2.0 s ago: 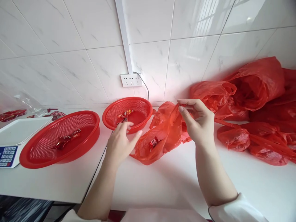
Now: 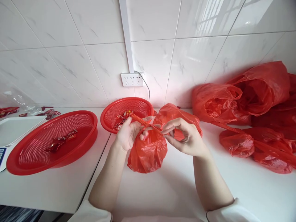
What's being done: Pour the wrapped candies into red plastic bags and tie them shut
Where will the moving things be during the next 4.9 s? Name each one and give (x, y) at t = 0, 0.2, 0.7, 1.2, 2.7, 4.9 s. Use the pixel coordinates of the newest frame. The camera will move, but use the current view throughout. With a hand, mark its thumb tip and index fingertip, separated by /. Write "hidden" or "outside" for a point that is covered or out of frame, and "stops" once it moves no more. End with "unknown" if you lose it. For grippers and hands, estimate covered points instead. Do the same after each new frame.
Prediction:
red plastic bag: (148, 151) (146, 141) (148, 150) (152, 144) (167, 155) outside
red bag of spare bags: (178, 119) (178, 119) (178, 119) (178, 119) (178, 119) (178, 126)
left hand: (134, 114)/(153, 118) (135, 113)/(154, 121) (152, 151)/(152, 119) (138, 123)/(138, 129) (141, 141)/(146, 138) (159, 145)/(162, 136)
right hand: (167, 137)/(166, 131) (162, 145)/(159, 139) (154, 122)/(147, 117) (163, 119)/(163, 115) (155, 155)/(155, 138) (174, 120)/(172, 124)

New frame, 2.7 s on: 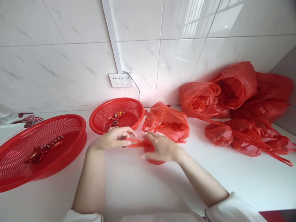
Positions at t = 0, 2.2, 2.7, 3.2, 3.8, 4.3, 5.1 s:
red plastic bag: (155, 152) (282, 149) stops
red plastic bag: hidden hidden (151, 121) (119, 164) (131, 155) (137, 134) (156, 140)
left hand: (131, 141)/(136, 138) (149, 143)/(152, 135) (150, 134)/(149, 123) (127, 125)/(127, 122) (128, 129)/(124, 134) (115, 123)/(112, 119) (158, 134)/(159, 126)
right hand: (146, 153)/(146, 137) (163, 118)/(162, 122) (167, 116)/(165, 112) (172, 125)/(172, 120) (146, 153)/(142, 155) (177, 127)/(174, 131) (156, 145)/(148, 128)

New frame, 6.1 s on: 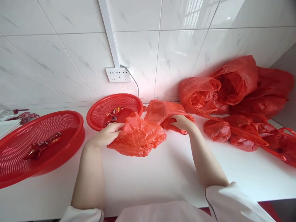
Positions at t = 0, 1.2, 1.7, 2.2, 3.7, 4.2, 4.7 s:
red plastic bag: (137, 137) (142, 161) (142, 161) (142, 161) (146, 130) (150, 133) (149, 148)
red bag of spare bags: (167, 115) (167, 108) stops
left hand: (130, 134)/(134, 130) (149, 133)/(153, 138) (145, 133)/(144, 139) (143, 134)/(140, 139) (140, 140)/(133, 136) (146, 140)/(148, 139) (135, 152)/(137, 147)
right hand: (172, 120)/(172, 119) (159, 139)/(155, 129) (157, 138)/(148, 124) (156, 136)/(148, 119) (170, 119)/(169, 117) (145, 136)/(145, 134) (162, 142)/(159, 142)

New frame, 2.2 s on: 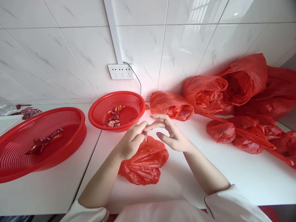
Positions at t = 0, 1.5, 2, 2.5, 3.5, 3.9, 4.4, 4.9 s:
red plastic bag: (144, 162) (149, 129) (153, 132) (152, 148) (152, 150) stops
small red plastic basket: (117, 111) (117, 111) (117, 111) (117, 111) (117, 113) (114, 110) (123, 101) (132, 100)
left hand: (146, 133)/(143, 138) (142, 138)/(135, 134) (148, 139)/(149, 137) (136, 151)/(138, 146) (115, 122)/(130, 131) (124, 130)/(127, 126) (131, 134)/(136, 130) (135, 137)/(140, 130)
right hand: (159, 136)/(152, 118) (174, 118)/(173, 116) (148, 134)/(147, 133) (164, 141)/(161, 141) (155, 140)/(148, 131) (148, 145)/(138, 137) (150, 131)/(144, 127) (139, 126)/(138, 124)

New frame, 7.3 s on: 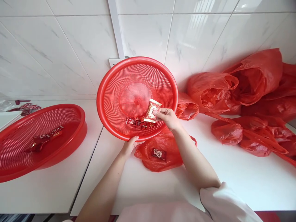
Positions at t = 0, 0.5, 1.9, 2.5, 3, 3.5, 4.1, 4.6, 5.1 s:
small red plastic basket: (137, 99) (133, 99) (143, 102) (136, 99) (135, 97) (141, 99) (141, 97) (142, 100) (142, 100)
red and white candy packet: (153, 111) (155, 110) (166, 160) stops
small red wrapped candy: hidden hidden (146, 126) (150, 121) (155, 150) stops
yellow and black candy packet: (145, 115) (145, 115) (145, 115) (145, 115) (145, 115) (151, 121) (148, 117) (143, 124) (154, 110)
right hand: (154, 112)/(152, 113) (153, 113)/(152, 107) (147, 128)/(143, 125) (149, 121)/(148, 120) (156, 124)/(159, 130) (154, 118)/(154, 117) (145, 121)/(150, 107) (140, 128)/(139, 117) (154, 112)/(152, 112)

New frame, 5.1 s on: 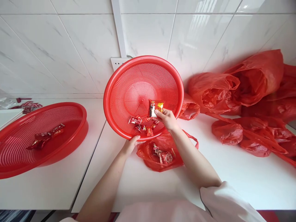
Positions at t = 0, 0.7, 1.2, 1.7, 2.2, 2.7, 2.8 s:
small red plastic basket: (143, 99) (137, 97) (141, 96) (137, 96) stops
yellow and black candy packet: (156, 109) (164, 128) (167, 149) stops
small orange-red wrapped candy: (149, 131) (149, 131) (150, 130) (154, 124) (169, 115) (165, 104) (168, 102)
right hand: (156, 111)/(154, 111) (167, 137)/(159, 128) (153, 133)/(147, 123) (155, 123)/(151, 120) (167, 109)/(165, 104) (167, 105)/(163, 103) (167, 104)/(163, 102)

